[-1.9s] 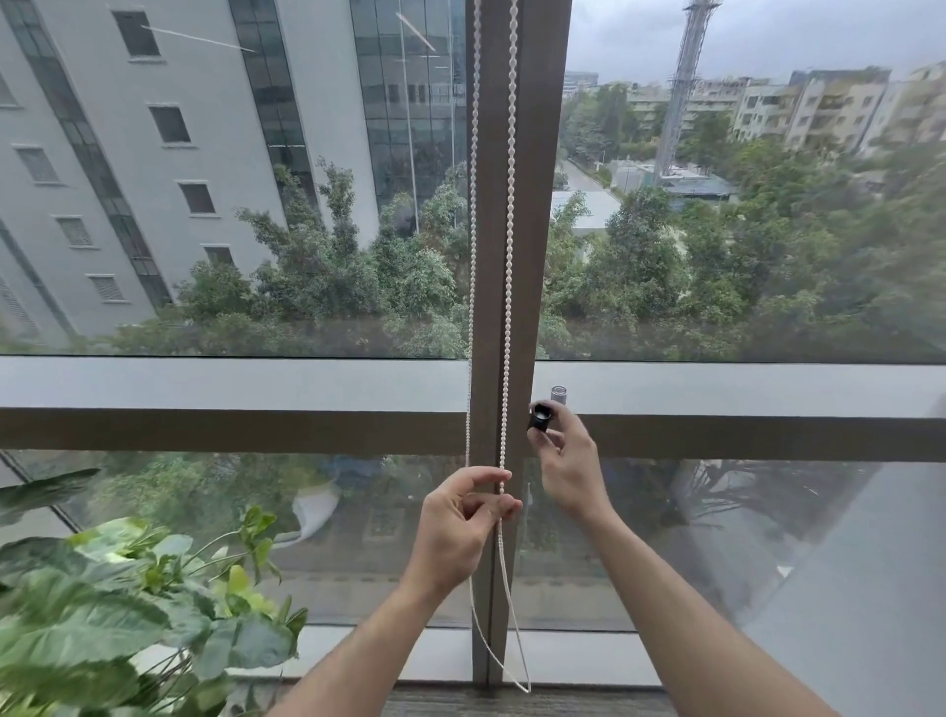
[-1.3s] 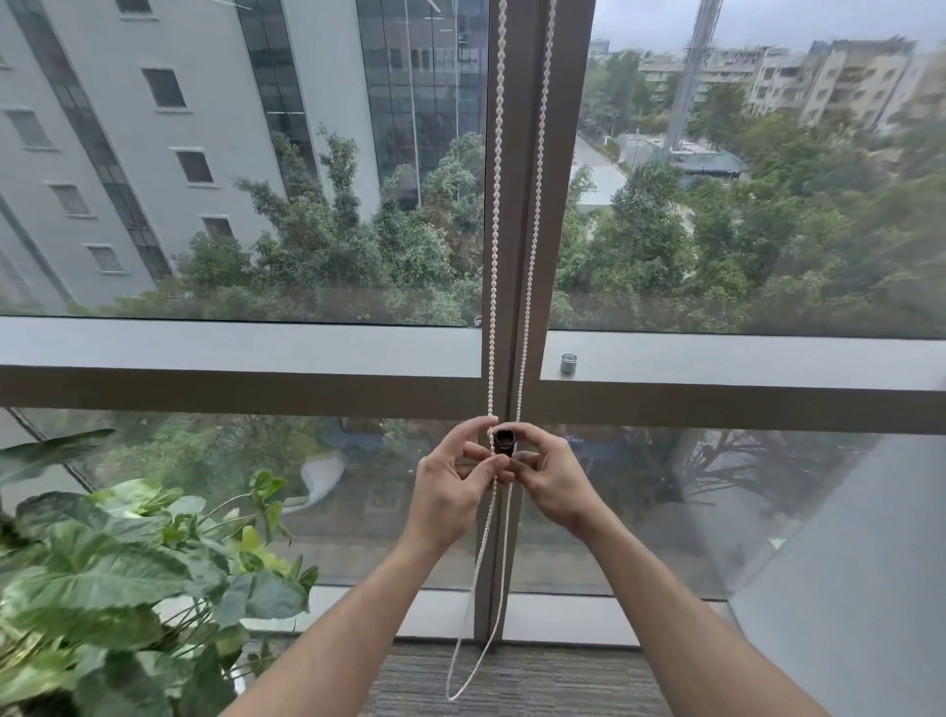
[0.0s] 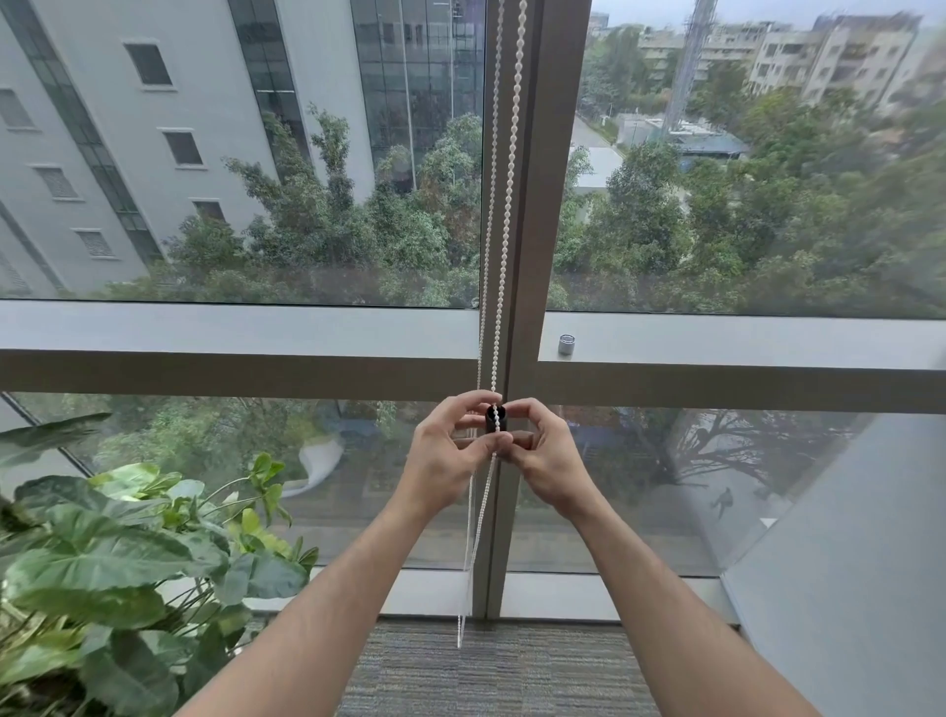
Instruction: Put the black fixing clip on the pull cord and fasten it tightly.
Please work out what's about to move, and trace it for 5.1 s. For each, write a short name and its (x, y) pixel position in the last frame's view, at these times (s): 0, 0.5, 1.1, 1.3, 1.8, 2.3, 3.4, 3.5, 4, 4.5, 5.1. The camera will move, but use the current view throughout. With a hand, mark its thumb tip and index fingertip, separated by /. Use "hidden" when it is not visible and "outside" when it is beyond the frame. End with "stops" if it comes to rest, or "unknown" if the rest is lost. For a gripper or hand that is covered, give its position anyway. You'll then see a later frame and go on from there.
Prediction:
small silver clip cap: (566, 344) (566, 344) (566, 344) (566, 344) (566, 344) (546, 369) (507, 390) (503, 392) (494, 396) stops
left hand: (506, 432)/(500, 394) (507, 434)/(499, 396) (516, 430)/(503, 391) (517, 429)/(502, 390) (517, 428)/(502, 391) (518, 423)/(506, 383) (521, 418)/(507, 383) (521, 420)/(507, 385) (517, 424)/(508, 388) (516, 427)/(508, 387) (519, 434)/(503, 405)
right hand: (488, 436)/(495, 415) (494, 445)/(489, 408) (544, 381)/(551, 363) (561, 352)/(570, 339) (557, 347)/(566, 338) (531, 382)/(536, 365) (515, 397)/(505, 371) (518, 400)/(504, 383) (505, 398)/(495, 389) (511, 401)/(500, 394) (510, 404)/(501, 390)

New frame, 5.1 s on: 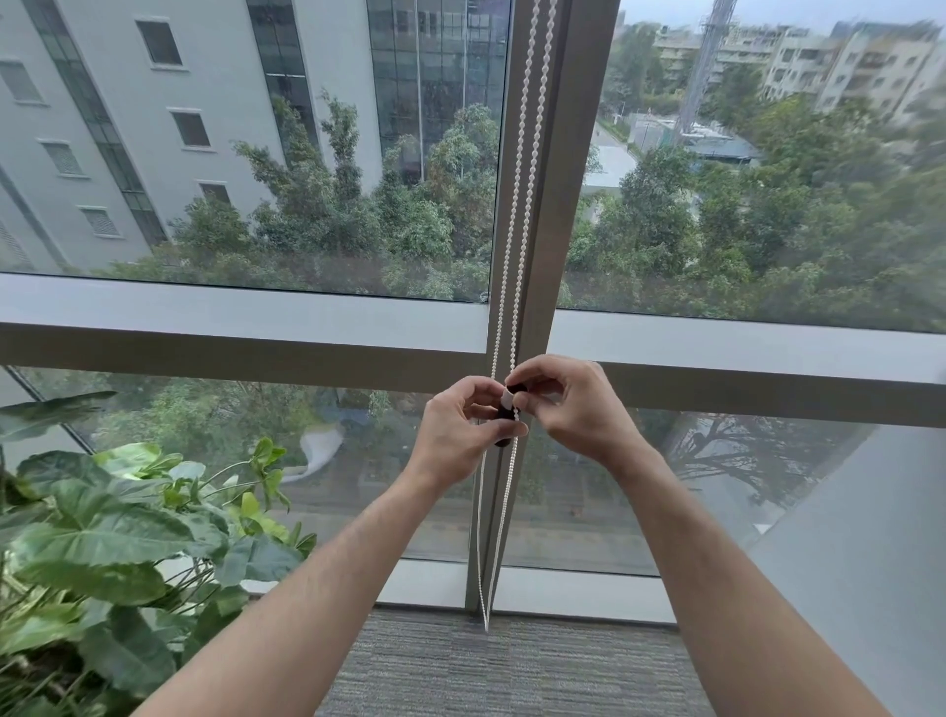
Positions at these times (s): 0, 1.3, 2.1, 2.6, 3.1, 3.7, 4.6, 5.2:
black fixing clip body: (506, 415) (522, 442) (511, 501) (507, 560) (514, 614) (498, 661) (485, 666) (471, 638)
small silver clip cap: (507, 398) (507, 416) (492, 494) (491, 550) (492, 604) (480, 655) (484, 658) (471, 631)
white beaded pull cord: (514, 322) (524, 329) (498, 354) (499, 395) (508, 454) (498, 504) (489, 546) (480, 495)
left hand: (527, 430)/(512, 400) (523, 448)/(516, 415) (496, 453)/(496, 449) (497, 489)/(497, 482) (508, 538)/(511, 532) (500, 585)/(504, 579) (489, 602)/(492, 597) (487, 591)/(491, 590)
right hand: (519, 399)/(511, 384) (524, 432)/(506, 425) (514, 507)/(509, 495) (509, 570)/(507, 556) (506, 630)/(504, 607) (490, 669)/(491, 649) (480, 675)/(480, 667) (478, 610)/(477, 603)

